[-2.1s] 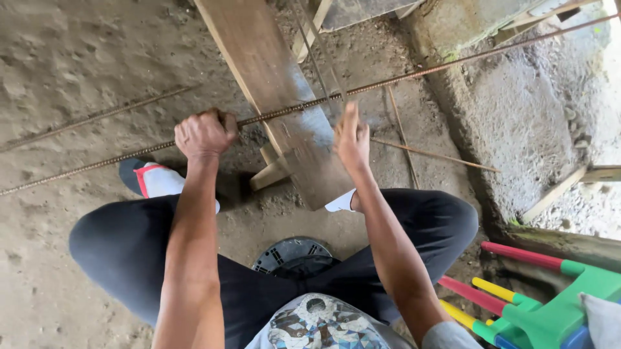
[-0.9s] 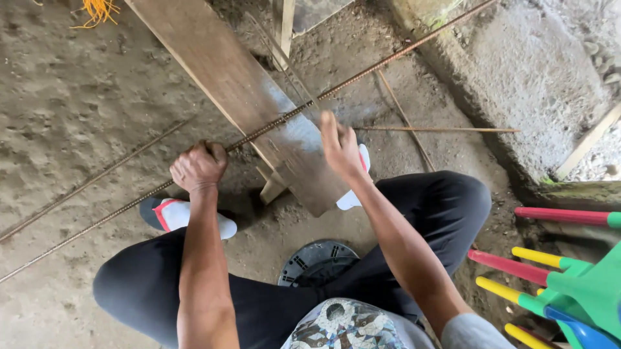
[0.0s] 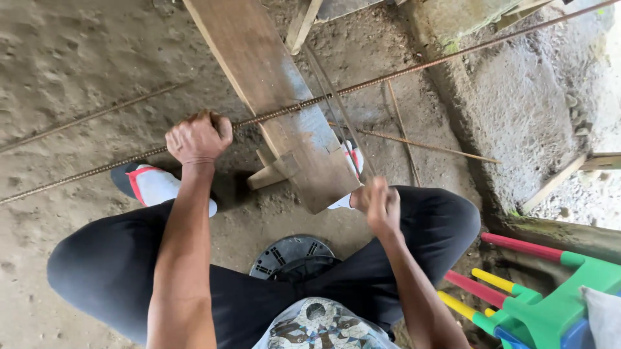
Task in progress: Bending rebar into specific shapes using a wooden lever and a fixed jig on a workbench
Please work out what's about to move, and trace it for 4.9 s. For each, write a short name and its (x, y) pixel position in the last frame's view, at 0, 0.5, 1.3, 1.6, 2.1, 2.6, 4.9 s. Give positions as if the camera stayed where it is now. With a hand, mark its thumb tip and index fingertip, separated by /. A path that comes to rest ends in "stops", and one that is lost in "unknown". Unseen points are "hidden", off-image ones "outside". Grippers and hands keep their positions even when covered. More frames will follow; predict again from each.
metal hacksaw: (340, 111) (349, 125) (325, 57) (342, 106) (323, 65) (317, 45) (326, 46)
right hand: (380, 174)/(373, 197) (379, 191)/(383, 215) (359, 128)/(356, 137) (381, 174)/(375, 203) (365, 126)/(358, 161) (352, 103)/(342, 137) (358, 111)/(350, 132)

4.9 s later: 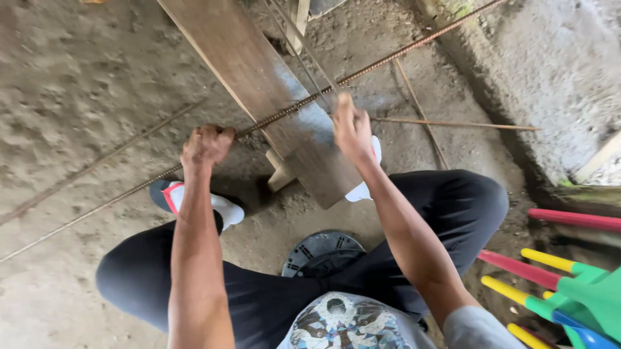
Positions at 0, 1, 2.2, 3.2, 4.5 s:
metal hacksaw: (305, 45) (344, 124) (340, 118) (307, 59) (337, 108)
right hand: (346, 104)/(345, 125) (381, 183)/(386, 211) (378, 177)/(380, 207) (352, 121)/(357, 156) (382, 163)/(383, 194)

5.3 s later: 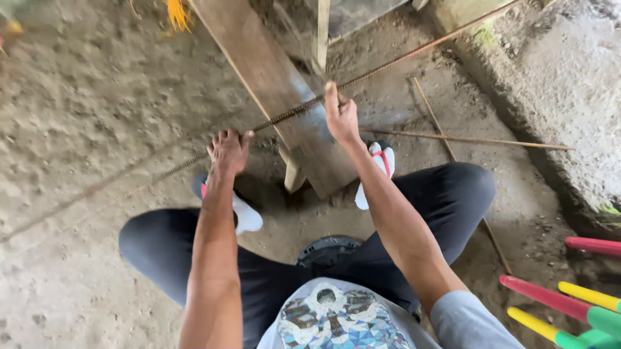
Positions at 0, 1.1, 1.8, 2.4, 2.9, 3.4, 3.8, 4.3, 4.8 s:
metal hacksaw: (301, 44) (316, 79) (302, 51) (310, 67) (328, 100) (331, 108) (303, 46) (300, 45) (318, 86)
left hand: (248, 128)/(235, 135) (246, 135)/(230, 141) (237, 126)/(236, 143) (233, 123)/(231, 141) (232, 118)/(228, 136) (231, 127)/(229, 138) stops
right hand: (328, 84)/(328, 115) (345, 130)/(346, 153) (337, 96)/(336, 122) (340, 122)/(340, 147) (358, 144)/(356, 177) (363, 158)/(363, 188) (334, 108)/(331, 136) (325, 99)/(332, 129) (351, 140)/(351, 169)

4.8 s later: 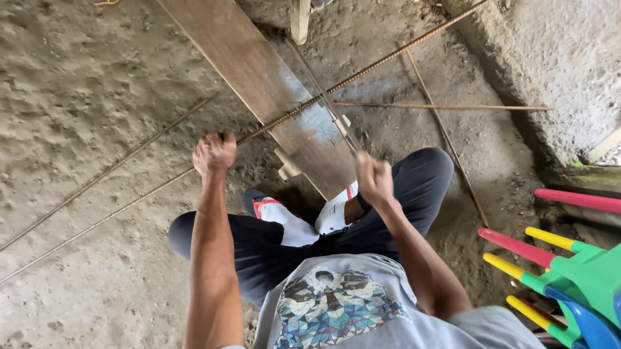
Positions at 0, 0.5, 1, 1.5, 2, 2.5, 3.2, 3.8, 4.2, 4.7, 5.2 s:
metal hacksaw: (322, 94) (341, 120) (331, 104) (303, 57) (292, 48) (304, 58) (292, 52) (281, 48) (331, 104) (332, 113) (300, 68)
right hand: (363, 154)/(363, 180) (364, 169)/(376, 192) (366, 162)/(366, 182) (350, 123)/(347, 146) (331, 95)/(328, 127) (340, 129)/(345, 147) (329, 107)/(334, 141) (321, 96)/(321, 127) (372, 165)/(374, 186) (370, 166)/(371, 199) (347, 129)/(348, 152)

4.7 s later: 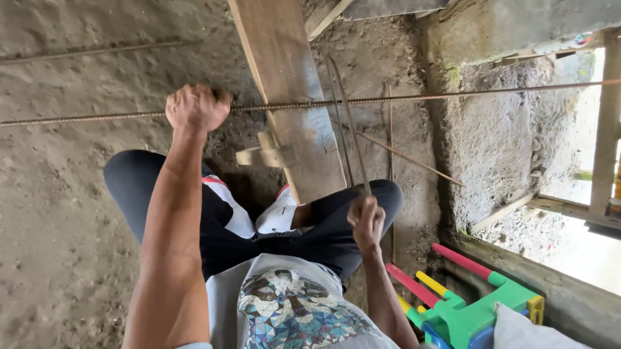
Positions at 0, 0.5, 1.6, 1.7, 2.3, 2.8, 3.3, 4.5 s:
metal hacksaw: (350, 124) (342, 69) (341, 61) (341, 69) (342, 58) (343, 43) (347, 87) (351, 109)
left hand: (218, 94)/(206, 106) (220, 89)/(209, 106) (217, 94)/(207, 106) (217, 92)/(206, 106) (216, 91)/(205, 110) (218, 89)/(207, 105) (221, 89)/(210, 105) (233, 88)/(214, 102)
right hand: (370, 187)/(355, 216) (360, 145)/(349, 166) (353, 111)/(337, 142) (349, 141)/(344, 166) (358, 133)/(345, 161) (355, 104)/(339, 133) (364, 152)/(352, 179) (367, 174)/(353, 201)

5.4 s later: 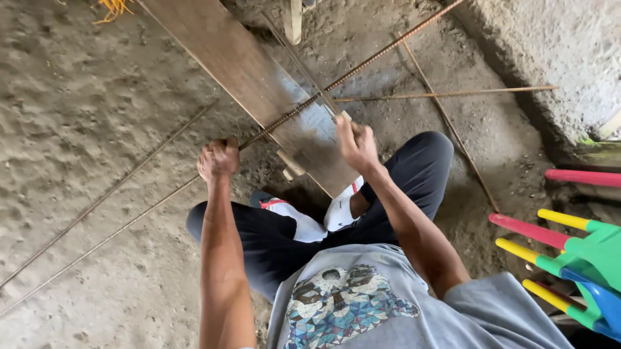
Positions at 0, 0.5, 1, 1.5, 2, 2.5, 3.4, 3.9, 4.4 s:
metal hacksaw: (302, 64) (295, 51) (302, 67) (327, 102) (337, 120) (319, 95) (292, 54) (327, 105) (329, 110)
right hand: (342, 121)/(349, 151) (328, 106)/(335, 134) (346, 130)/(348, 143) (366, 162)/(373, 182) (377, 172)/(384, 197) (362, 145)/(366, 173) (336, 111)/(341, 139) (372, 158)/(369, 175) (376, 167)/(377, 191)

